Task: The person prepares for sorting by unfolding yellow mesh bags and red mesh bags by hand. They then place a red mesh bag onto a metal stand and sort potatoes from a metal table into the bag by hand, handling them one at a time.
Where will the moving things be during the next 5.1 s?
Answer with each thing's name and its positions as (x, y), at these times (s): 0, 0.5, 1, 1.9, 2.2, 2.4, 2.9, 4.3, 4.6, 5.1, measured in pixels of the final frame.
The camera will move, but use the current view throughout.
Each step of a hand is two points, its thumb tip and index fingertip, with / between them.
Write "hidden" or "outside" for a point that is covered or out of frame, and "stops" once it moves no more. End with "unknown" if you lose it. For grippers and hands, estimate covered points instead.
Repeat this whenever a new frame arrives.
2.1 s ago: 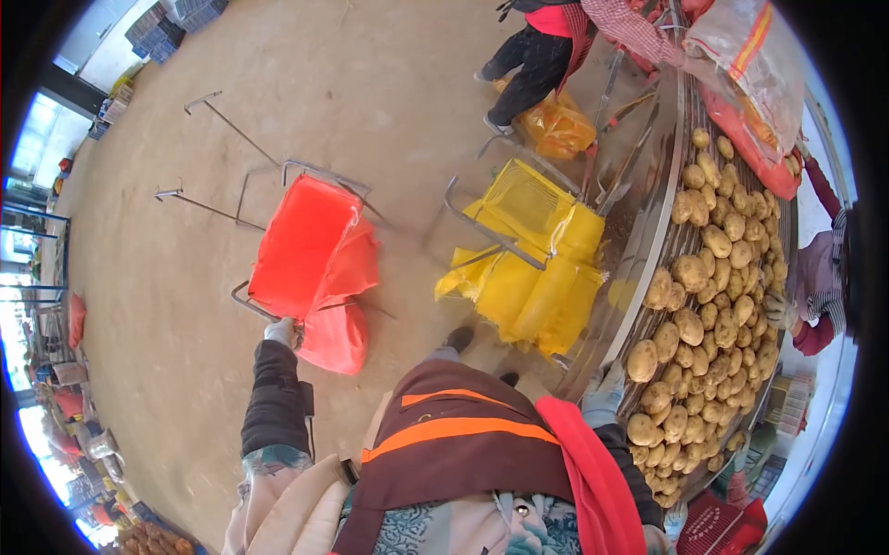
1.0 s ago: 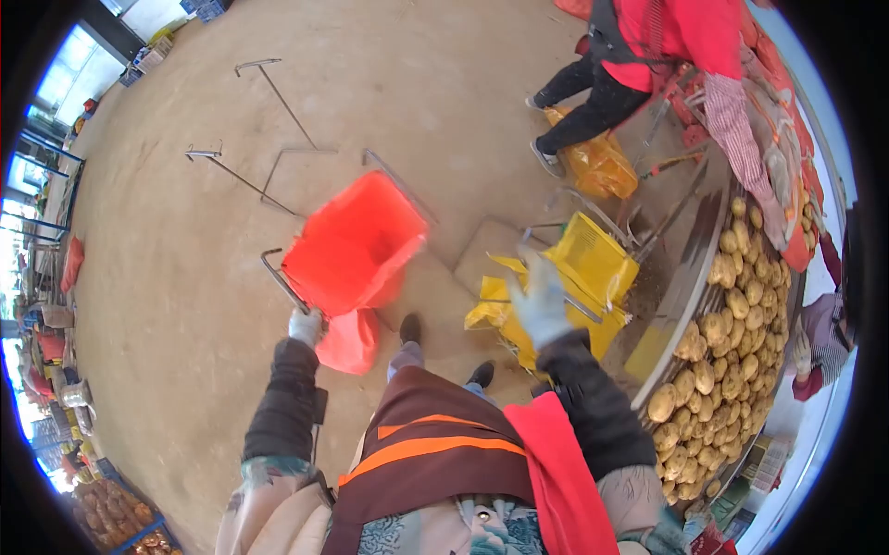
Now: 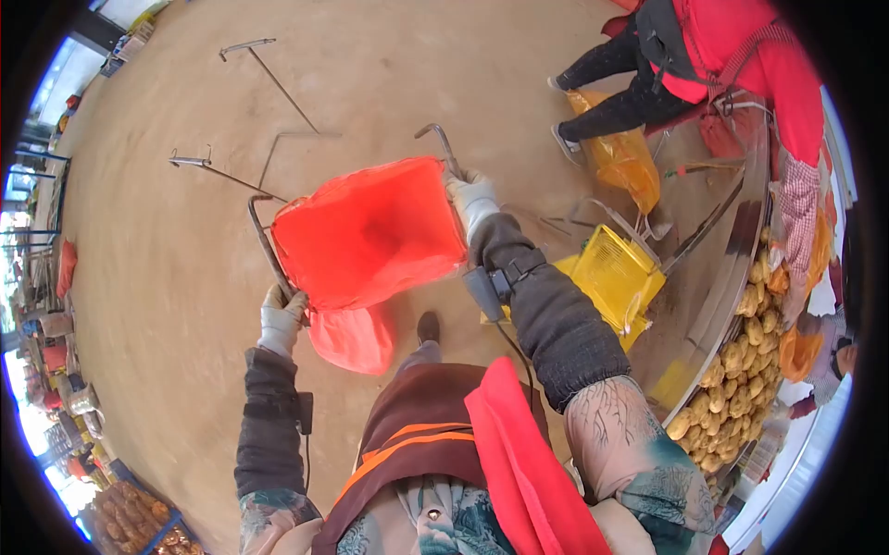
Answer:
metal stand with red mesh bag: (369, 233) (372, 278) (451, 279) (426, 283) (421, 288) (420, 282) (425, 302) (489, 315) stops
left hand: (301, 293)/(297, 289) (293, 200)/(295, 190) (432, 179)/(433, 179) (401, 346)/(412, 356) (391, 345)/(401, 361) (386, 338)/(394, 355) (402, 360)/(410, 376) (702, 411)/(709, 408) (706, 406)/(718, 404) (705, 401)/(716, 396)
right hand: (443, 174)/(443, 177) (419, 372)/(410, 374) (427, 407)/(422, 397) (448, 384)/(441, 351) (493, 402)/(492, 379) (579, 374)/(593, 356) (600, 428)/(624, 416) (731, 423)/(748, 417) (746, 375)/(759, 369) (717, 417)/(722, 409)

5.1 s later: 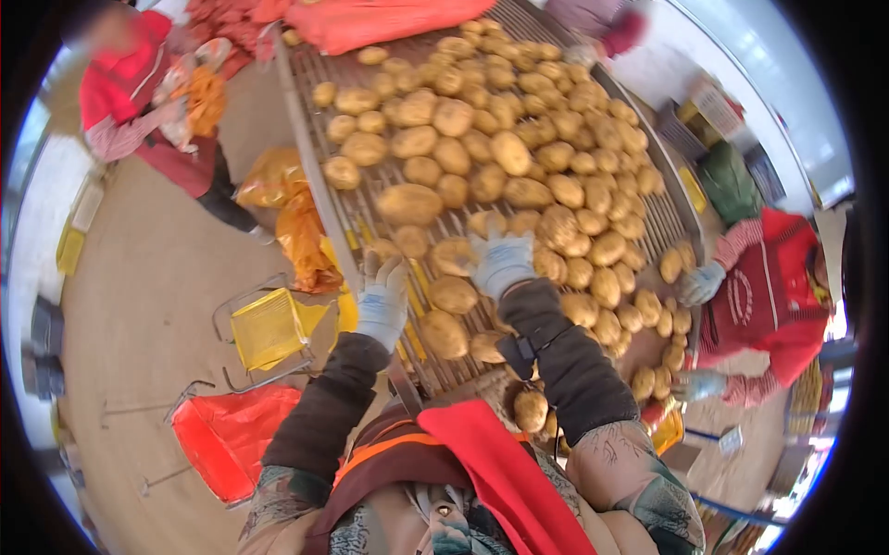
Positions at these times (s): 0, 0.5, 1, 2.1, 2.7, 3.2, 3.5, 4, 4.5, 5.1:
small brown potato: hidden hidden hidden hidden (402, 363) (354, 349) (361, 357) (397, 381) (340, 403) (348, 480)
left hand: (403, 289)/(407, 267) (490, 361)/(506, 341) (459, 357)/(457, 351) (470, 365)/(483, 341) (399, 337)/(419, 326) (333, 351)/(368, 319) (327, 354)/(372, 321) (395, 356)/(402, 380) (331, 384)/(339, 380) (331, 399)/(344, 396)
right hand: (466, 259)/(477, 236) (562, 375)/(573, 354) (527, 353)/(537, 324) (581, 365)/(589, 346) (474, 320)/(483, 296) (371, 370)/(375, 314) (426, 360)/(433, 315) (479, 356)/(486, 329) (431, 389)/(432, 373) (432, 391)/(432, 375)

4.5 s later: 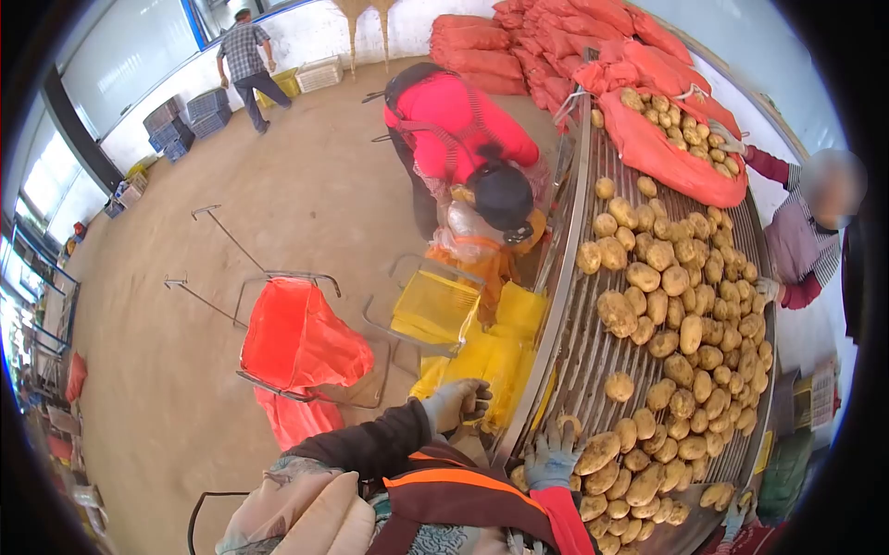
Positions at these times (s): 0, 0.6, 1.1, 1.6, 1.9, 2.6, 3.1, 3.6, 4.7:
small brown potato: (469, 402) (403, 457) (353, 491) (273, 536) (226, 554) (167, 496) hidden hidden (293, 468)
left hand: (479, 385)/(485, 387) (463, 394)/(470, 400) (349, 472)/(362, 473) (260, 522)/(273, 522) (212, 541)/(221, 540) (152, 491)/(167, 486) (153, 439)/(171, 451) (203, 472)/(217, 485) (292, 449)/(301, 449)
right hand: (532, 446)/(541, 437) (530, 449)/(539, 438) (527, 454)/(538, 442) (343, 484)/(336, 473) (287, 475)/(283, 462) (173, 474)/(170, 461) (176, 464)/(174, 451) (214, 486)/(214, 477) (510, 547)/(533, 547)

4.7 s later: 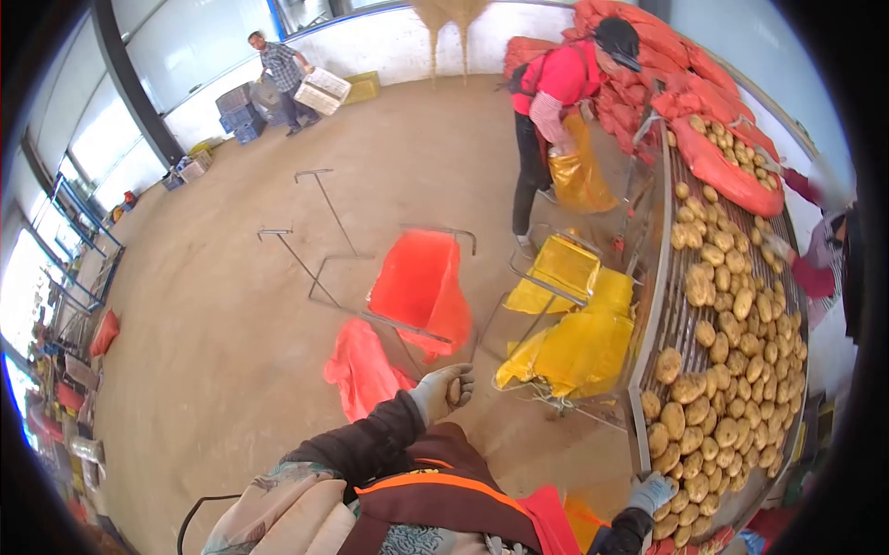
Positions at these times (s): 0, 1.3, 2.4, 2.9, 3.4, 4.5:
small brown potato: (454, 391) (431, 294) hidden (296, 280) (493, 358) hidden
left hand: (460, 366)/(468, 368) (425, 269)/(440, 276) (224, 205)/(225, 202) (293, 263)/(302, 257) (506, 336)/(514, 340) (695, 262)/(699, 247)
right hand: (633, 480)/(651, 480) (581, 377)/(591, 377) (404, 405)/(419, 407) (480, 424)/(497, 418) (649, 385)/(665, 380) (738, 295)/(751, 285)

